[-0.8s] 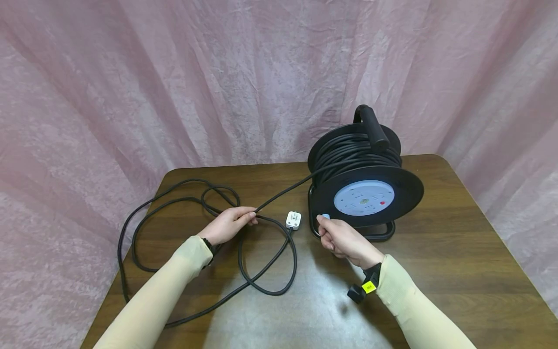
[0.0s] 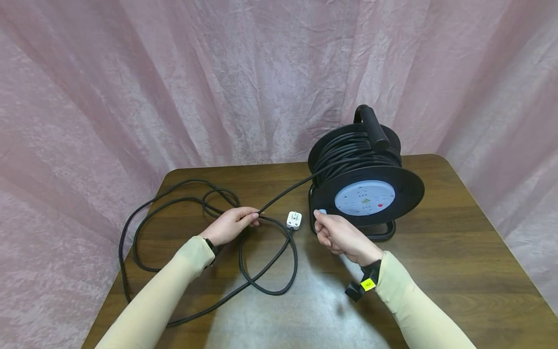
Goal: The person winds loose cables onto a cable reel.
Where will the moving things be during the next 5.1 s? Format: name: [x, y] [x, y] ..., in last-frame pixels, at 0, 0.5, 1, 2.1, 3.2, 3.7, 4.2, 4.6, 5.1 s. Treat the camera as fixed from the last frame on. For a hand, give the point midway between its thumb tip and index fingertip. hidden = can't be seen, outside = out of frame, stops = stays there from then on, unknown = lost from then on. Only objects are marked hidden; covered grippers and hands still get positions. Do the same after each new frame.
black cable with white plug: [259, 211] [258, 213] [260, 213] [258, 214] [252, 210] [251, 209] [251, 207] [250, 205] [250, 202]
left hand: [257, 215] [256, 215] [257, 215] [256, 214] [249, 214] [249, 211] [250, 208] [250, 206] [247, 204]
right hand: [314, 223] [311, 217] [311, 211] [321, 199] [339, 192] [349, 190] [363, 188] [372, 187] [381, 187]

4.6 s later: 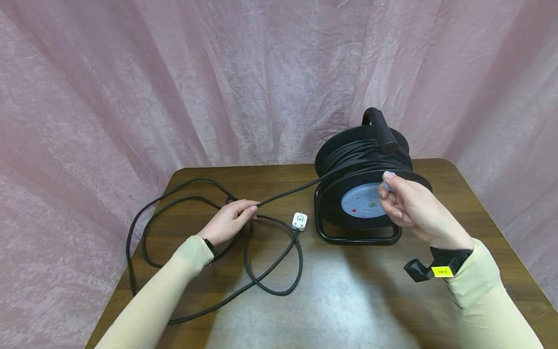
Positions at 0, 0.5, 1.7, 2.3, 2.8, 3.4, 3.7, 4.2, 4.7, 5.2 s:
black cable with white plug: [257, 205] [257, 202] [258, 198] [262, 195] [262, 194] [268, 197] [274, 198] [276, 202] stops
left hand: [257, 206] [254, 204] [256, 199] [261, 194] [262, 195] [268, 198] [273, 200] [276, 205] stops
right hand: [382, 188] [391, 188] [403, 194] [409, 197] [413, 201] [414, 203] [414, 205] [413, 211] [407, 218] [395, 226]

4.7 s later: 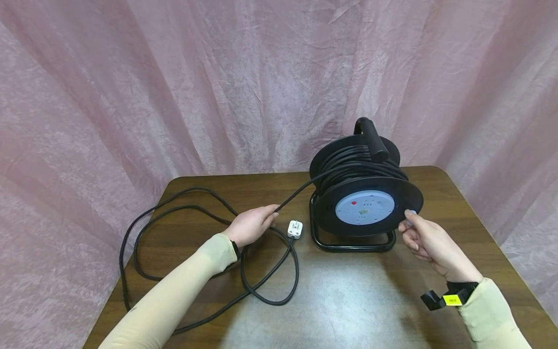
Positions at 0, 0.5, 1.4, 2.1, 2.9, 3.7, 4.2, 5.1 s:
black cable with white plug: [276, 209] [273, 212] [273, 218] [276, 220] [274, 219] [276, 219] [270, 220] [271, 218]
left hand: [276, 211] [273, 213] [273, 222] [274, 223] [274, 221] [276, 220] [271, 219] [272, 216]
right hand: [400, 223] [388, 232] [366, 241] [347, 243] [334, 242] [327, 239] [320, 236] [312, 225]

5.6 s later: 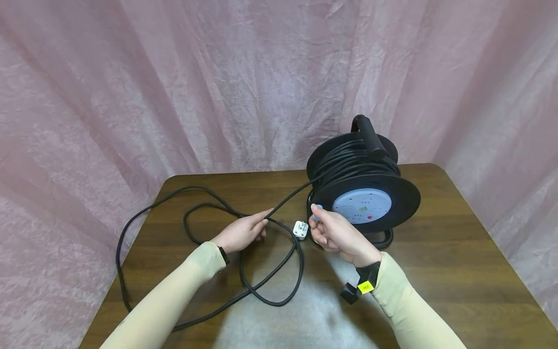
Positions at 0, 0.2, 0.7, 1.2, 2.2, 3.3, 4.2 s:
right hand: [309, 218] [310, 215] [316, 208] [325, 202] [345, 195] [376, 194] [389, 197]

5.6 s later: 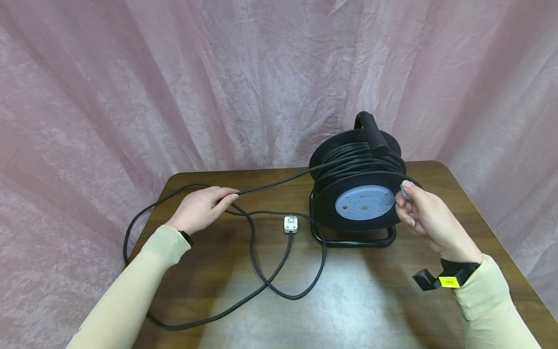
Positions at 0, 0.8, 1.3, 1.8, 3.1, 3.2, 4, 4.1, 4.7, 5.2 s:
black cable with white plug: [239, 193] [222, 184] [211, 169] [222, 189] [232, 184] [235, 182] [241, 176] [241, 176] [245, 185] [243, 190]
left hand: [236, 195] [222, 181] [213, 165] [223, 187] [231, 183] [233, 182] [241, 176] [241, 178] [240, 193] [240, 198]
right hand: [398, 196] [400, 197] [401, 198] [402, 199] [406, 211] [404, 214] [391, 229] [390, 230] [379, 234] [370, 238]

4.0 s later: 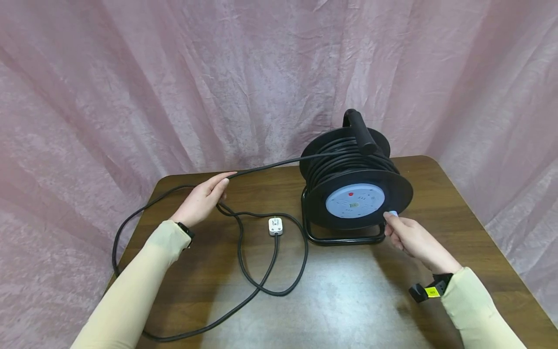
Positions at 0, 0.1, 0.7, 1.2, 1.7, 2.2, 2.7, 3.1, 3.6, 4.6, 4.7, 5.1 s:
black cable with white plug: [230, 177] [230, 177] [234, 186] [233, 192] [234, 194] [238, 196] [241, 199] [237, 191] [226, 189] [245, 188] [246, 187] [251, 184]
left hand: [230, 178] [230, 179] [229, 195] [229, 200] [233, 200] [237, 203] [240, 207] [234, 199] [226, 195] [244, 194] [246, 192] [251, 189]
right hand: [382, 226] [381, 227] [370, 231] [361, 235] [352, 238] [345, 239] [337, 239] [330, 238] [330, 238] [311, 234] [309, 233] [305, 230]

